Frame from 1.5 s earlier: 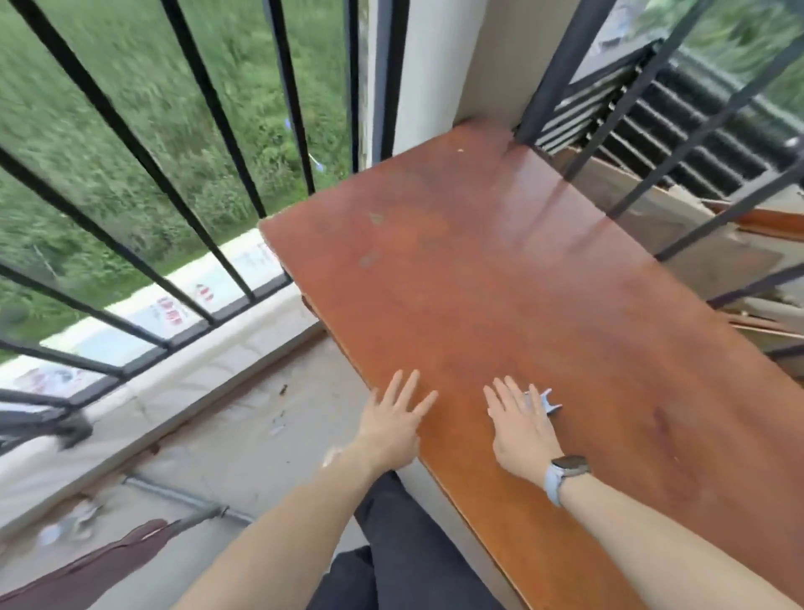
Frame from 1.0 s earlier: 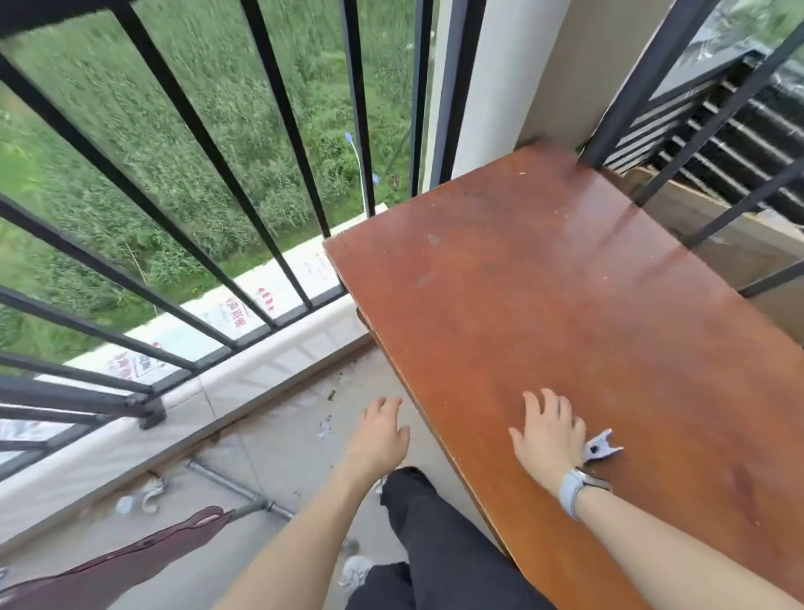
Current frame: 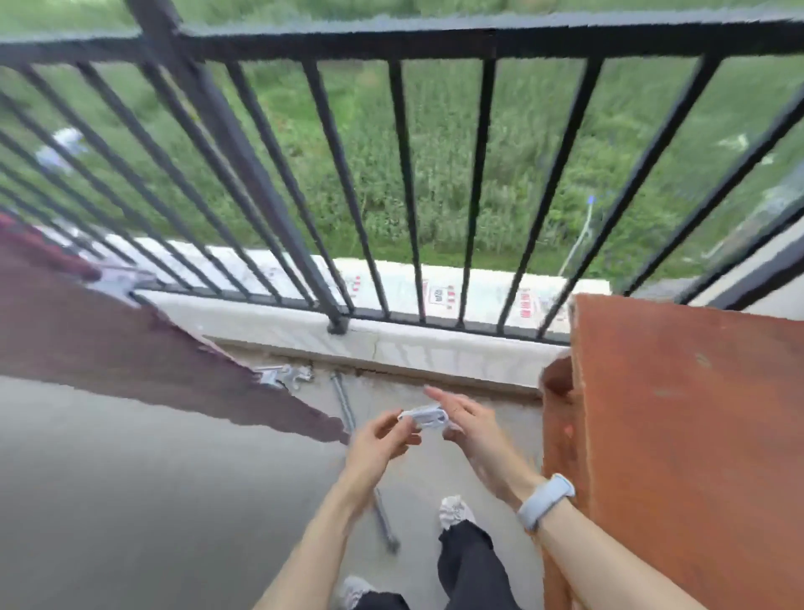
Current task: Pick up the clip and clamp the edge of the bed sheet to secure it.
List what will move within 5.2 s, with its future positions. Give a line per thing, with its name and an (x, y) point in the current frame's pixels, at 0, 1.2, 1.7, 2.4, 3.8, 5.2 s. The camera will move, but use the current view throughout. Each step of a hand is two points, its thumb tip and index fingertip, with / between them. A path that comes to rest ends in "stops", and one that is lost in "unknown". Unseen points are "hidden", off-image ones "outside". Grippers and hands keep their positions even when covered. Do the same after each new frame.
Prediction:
light grey plastic clip: (425, 418) outside outside outside outside outside
pink patterned bed sheet: (113, 340) (113, 340) (113, 340) (113, 340) outside outside
left hand: (408, 420)/(417, 415) outside outside outside outside outside
right hand: (432, 401)/(415, 395) outside outside outside outside outside

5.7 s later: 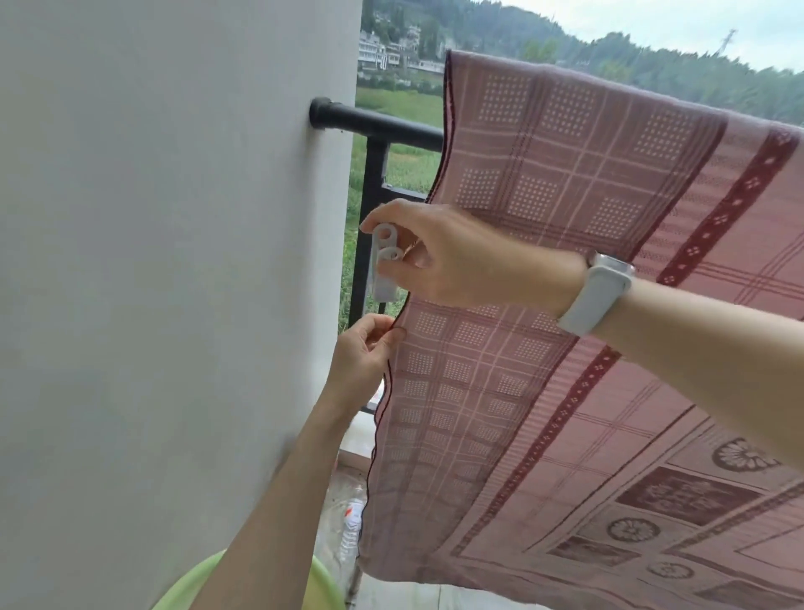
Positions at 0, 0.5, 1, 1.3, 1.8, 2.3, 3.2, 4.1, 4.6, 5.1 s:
light grey plastic clip: (384, 262) (393, 305) (400, 313) stops
pink patterned bed sheet: (603, 346) (587, 342) (596, 356) (592, 344) stops
left hand: (402, 329)/(407, 327) (390, 341)/(394, 342) (389, 344)/(391, 346) (423, 411)/(410, 387) outside outside outside outside outside outside
right hand: (370, 260)/(355, 219) (368, 280)/(370, 275) (380, 325)/(362, 280) (525, 378)/(502, 351) outside outside unknown

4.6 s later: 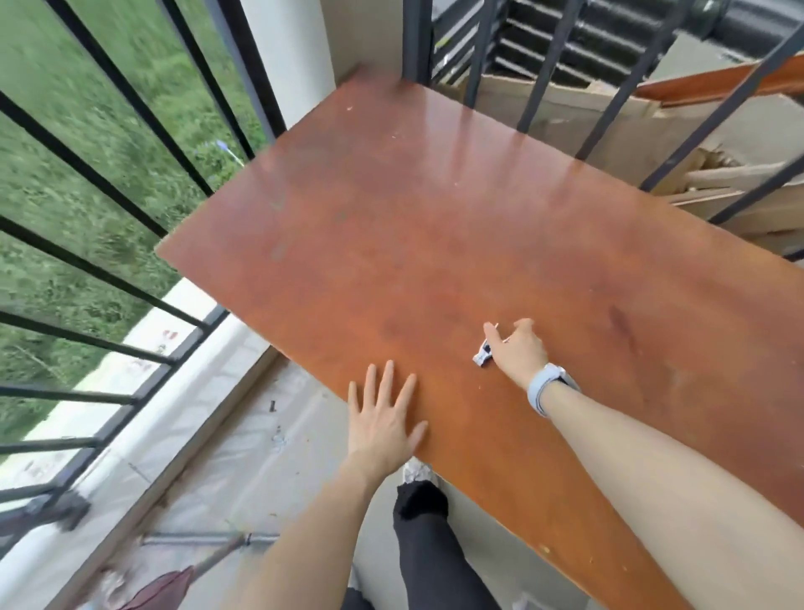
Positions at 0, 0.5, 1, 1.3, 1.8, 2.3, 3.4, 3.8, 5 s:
light grey plastic clip: (485, 351) (357, 392) outside hidden hidden hidden hidden hidden hidden
left hand: (425, 417)/(411, 368) (300, 471)/(273, 432) outside unknown
right hand: (489, 325)/(512, 332) (346, 396)/(347, 378) outside unknown

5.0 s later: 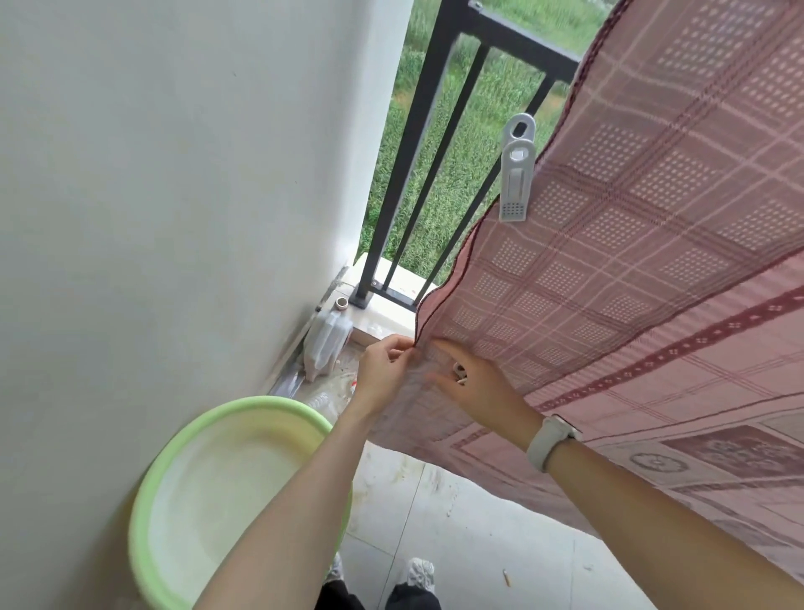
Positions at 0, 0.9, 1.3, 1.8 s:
light grey plastic clip: (460, 374) (385, 308) (393, 311) (406, 339)
pink patterned bed sheet: (641, 321) (613, 343) (595, 349) (593, 343)
left hand: (419, 348)/(421, 347) (407, 348)/(410, 347) (405, 353)/(403, 362) (397, 354)/(400, 360)
right hand: (421, 368)/(421, 332) (391, 302)/(414, 300) (394, 304)/(401, 296) (399, 322)/(414, 314)

